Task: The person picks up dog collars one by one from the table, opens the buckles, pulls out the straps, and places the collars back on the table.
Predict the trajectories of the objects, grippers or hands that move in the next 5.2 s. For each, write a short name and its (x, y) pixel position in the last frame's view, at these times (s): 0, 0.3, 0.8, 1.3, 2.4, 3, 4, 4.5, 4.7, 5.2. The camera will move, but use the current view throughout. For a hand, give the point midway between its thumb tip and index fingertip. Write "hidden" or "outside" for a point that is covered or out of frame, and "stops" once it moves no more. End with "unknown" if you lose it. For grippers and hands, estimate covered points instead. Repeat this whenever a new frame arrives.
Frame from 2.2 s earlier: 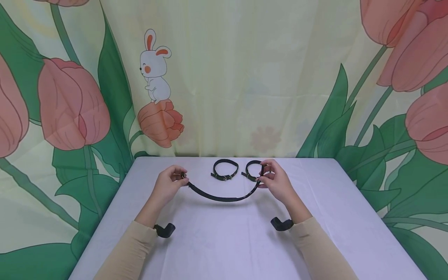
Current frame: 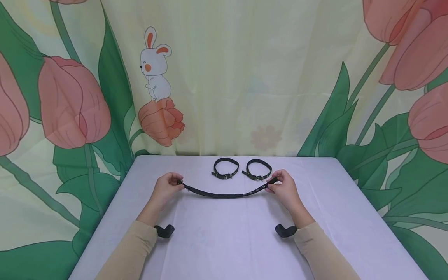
left hand: (184, 183) (183, 184) (182, 186) (182, 185) (182, 191) (182, 191) (179, 186) (175, 178) (174, 176) (181, 170)

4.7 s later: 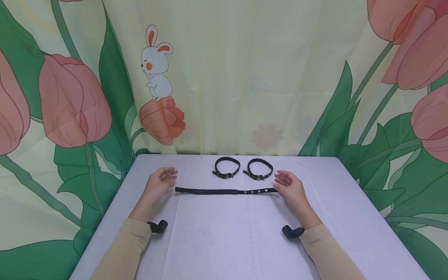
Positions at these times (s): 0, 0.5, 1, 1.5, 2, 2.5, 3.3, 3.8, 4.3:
left hand: (175, 175) (182, 170) (197, 168) (209, 168) (213, 168) (216, 168) (219, 168) (220, 170) (221, 174)
right hand: (279, 178) (279, 174) (267, 172) (252, 171) (244, 172) (240, 169) (236, 169) (234, 171) (231, 174)

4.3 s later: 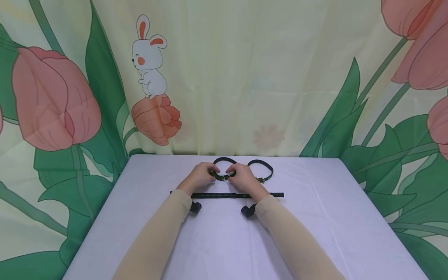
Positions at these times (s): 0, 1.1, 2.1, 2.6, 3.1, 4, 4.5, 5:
black dog collar with metal buckle: (224, 178) (223, 179) (222, 173) (222, 171) stops
right hand: (230, 177) (230, 178) (229, 173) (230, 171) (230, 170) stops

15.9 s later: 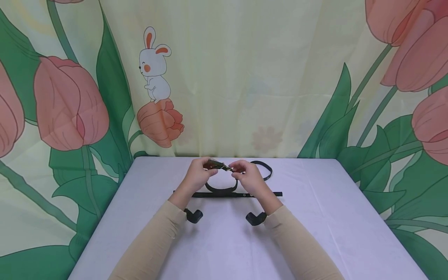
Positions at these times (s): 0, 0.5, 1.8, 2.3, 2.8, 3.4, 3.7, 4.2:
black dog collar with metal buckle: (225, 167) (223, 166) (223, 168) (223, 167) (222, 166) (223, 193) stops
left hand: (221, 168) (221, 169) (224, 170) (222, 169) (219, 168) (214, 167) (210, 167) (207, 169)
right hand: (233, 171) (231, 170) (232, 169) (235, 169) (236, 169) (238, 169) (240, 169) (243, 170)

